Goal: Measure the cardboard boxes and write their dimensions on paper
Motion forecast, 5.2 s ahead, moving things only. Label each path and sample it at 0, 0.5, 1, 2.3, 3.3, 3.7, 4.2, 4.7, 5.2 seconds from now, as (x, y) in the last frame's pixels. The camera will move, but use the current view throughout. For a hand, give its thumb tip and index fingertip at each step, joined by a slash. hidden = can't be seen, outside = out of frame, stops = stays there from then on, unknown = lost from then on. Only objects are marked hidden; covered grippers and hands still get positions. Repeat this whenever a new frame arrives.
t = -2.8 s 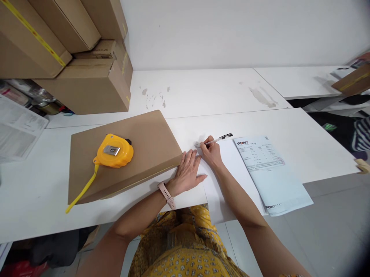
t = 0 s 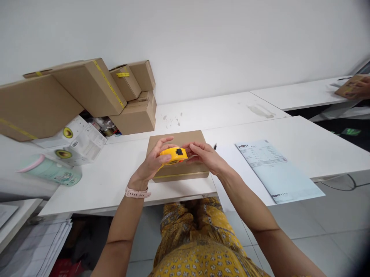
yellow tape measure: (174, 155) (138, 147) (129, 149) (130, 156) (130, 155) (131, 154) (157, 204) (186, 183) (187, 187)
left hand: (173, 155)/(173, 139) (136, 144)/(141, 139) (127, 145)/(133, 144) (125, 152)/(139, 153) (126, 151)/(139, 152) (127, 151)/(139, 152) (151, 204)/(166, 183) (181, 174)/(183, 173) (186, 180)/(185, 176)
right hand: (188, 144)/(182, 148) (201, 132)/(204, 135) (202, 138)/(205, 141) (199, 139)/(201, 142) (199, 139)/(200, 141) (197, 141)/(198, 142) (188, 136)/(196, 139) (173, 132)/(176, 134) (174, 133)/(180, 136)

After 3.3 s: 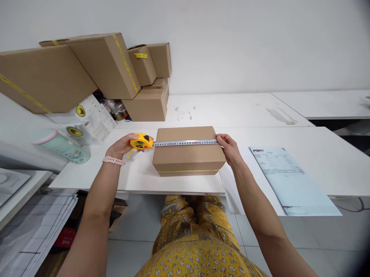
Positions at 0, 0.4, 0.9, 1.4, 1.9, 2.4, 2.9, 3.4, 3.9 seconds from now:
brown cardboard box with yellow tape: (188, 151) (188, 151) (188, 151) (188, 151) (188, 151) (188, 151) (187, 152) (177, 146) (184, 151)
yellow tape measure: (142, 142) (143, 142) (169, 197) (198, 179) (199, 183) (169, 196) (148, 184) (129, 156) (135, 160)
left hand: (140, 137)/(152, 141) (141, 138)/(152, 140) (168, 197)/(181, 177) (201, 171)/(200, 170) (205, 178)/(201, 173) (168, 200)/(168, 175) (148, 180)/(151, 172) (129, 154)/(130, 147) (129, 157)/(139, 148)
right hand: (217, 136)/(216, 138) (215, 138)/(214, 139) (209, 131)/(217, 136) (189, 125)/(192, 127) (190, 126)/(195, 129) (223, 116)/(213, 123) (217, 169)/(215, 153) (209, 162)/(208, 152) (210, 157)/(211, 143)

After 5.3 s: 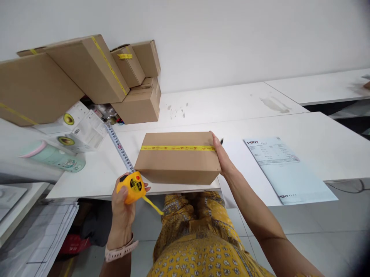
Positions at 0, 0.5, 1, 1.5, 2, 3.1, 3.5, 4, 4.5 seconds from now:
brown cardboard box with yellow tape: (178, 157) (183, 138) (181, 144) (182, 147) (182, 146) (181, 143) (181, 144) (176, 154) (172, 142)
yellow tape measure: (131, 187) (148, 172) (149, 199) (190, 195) (198, 195) (194, 194) (195, 195) (179, 202) (189, 213)
left hand: (128, 184)/(129, 175) (150, 170)/(145, 163) (152, 194)/(146, 181) (193, 189)/(190, 181) (201, 188)/(197, 181) (199, 190)/(195, 180) (199, 192)/(194, 181) (186, 212)/(179, 185) (192, 229)/(194, 201)
right hand: (215, 138)/(204, 130) (206, 123)/(206, 117) (203, 122)/(195, 118) (204, 126)/(192, 114) (201, 129)/(187, 116) (199, 127)/(187, 119) (198, 128)/(187, 119) (193, 161)/(190, 149) (246, 152)/(232, 148)

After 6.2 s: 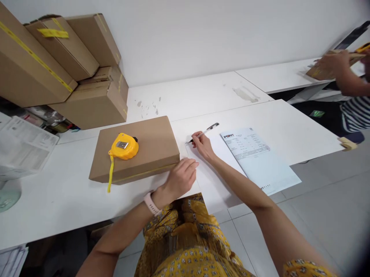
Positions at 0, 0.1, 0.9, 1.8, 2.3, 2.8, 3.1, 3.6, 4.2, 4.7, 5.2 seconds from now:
pen with black cap: (203, 132) (203, 133) (202, 140) (202, 136) stops
left hand: (185, 170)/(191, 163) (196, 169)/(201, 162) (199, 163)/(196, 153) stops
right hand: (196, 135)/(195, 137) (192, 136)/(191, 139) (189, 140)/(192, 140) (189, 141)/(192, 144) stops

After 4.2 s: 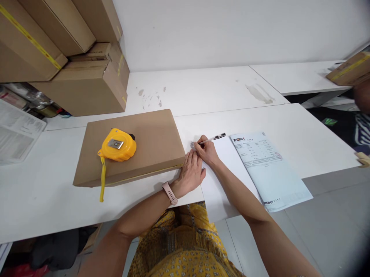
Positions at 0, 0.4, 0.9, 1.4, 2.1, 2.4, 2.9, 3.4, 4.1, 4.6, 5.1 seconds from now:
pen with black cap: (210, 139) (210, 140) (211, 140) (210, 140) (210, 140) (210, 139) (211, 139) (211, 139) (211, 139) (206, 148) (197, 169)
left hand: (204, 168)/(200, 154) (204, 168)/(200, 154) (203, 168)/(200, 154) (203, 168)/(200, 154) (204, 168)/(201, 154) (204, 168)/(200, 154) (204, 168)/(200, 154) (204, 168)/(200, 154) (204, 168)/(200, 156) (206, 174)/(204, 163) (137, 152)/(109, 131)
right hand: (195, 143)/(199, 146) (195, 144)/(199, 146) (195, 143)/(199, 146) (196, 143)/(199, 145) (196, 143)/(200, 145) (196, 143)/(200, 145) (197, 143)/(200, 145) (197, 143)/(201, 145) (197, 143)/(201, 145) (205, 142)/(198, 141) (216, 134)/(208, 126)

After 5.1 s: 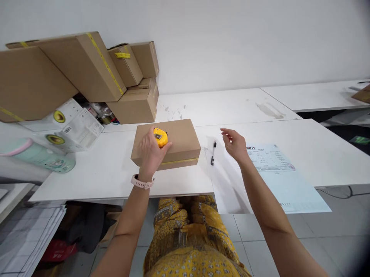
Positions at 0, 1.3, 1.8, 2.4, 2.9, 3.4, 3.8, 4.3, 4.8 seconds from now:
yellow tape measure: (160, 138) (116, 139) (119, 141) (119, 142) (133, 175) (169, 193) (165, 167) (173, 165) (175, 181)
left hand: (170, 142)/(156, 127) (113, 134)/(122, 134) (116, 137)/(125, 136) (117, 137)/(128, 136) (124, 181)/(144, 166) (165, 196)/(170, 182) (164, 163)/(161, 159) (171, 160)/(170, 156) (166, 175)/(172, 172)
right hand: (225, 136)/(220, 130) (191, 126)/(198, 135) (187, 129)/(192, 140) (184, 130)/(194, 139) (176, 127)/(189, 131) (165, 125)/(178, 129) (161, 127)/(160, 130) (162, 116)/(166, 120) (162, 123)/(167, 125)

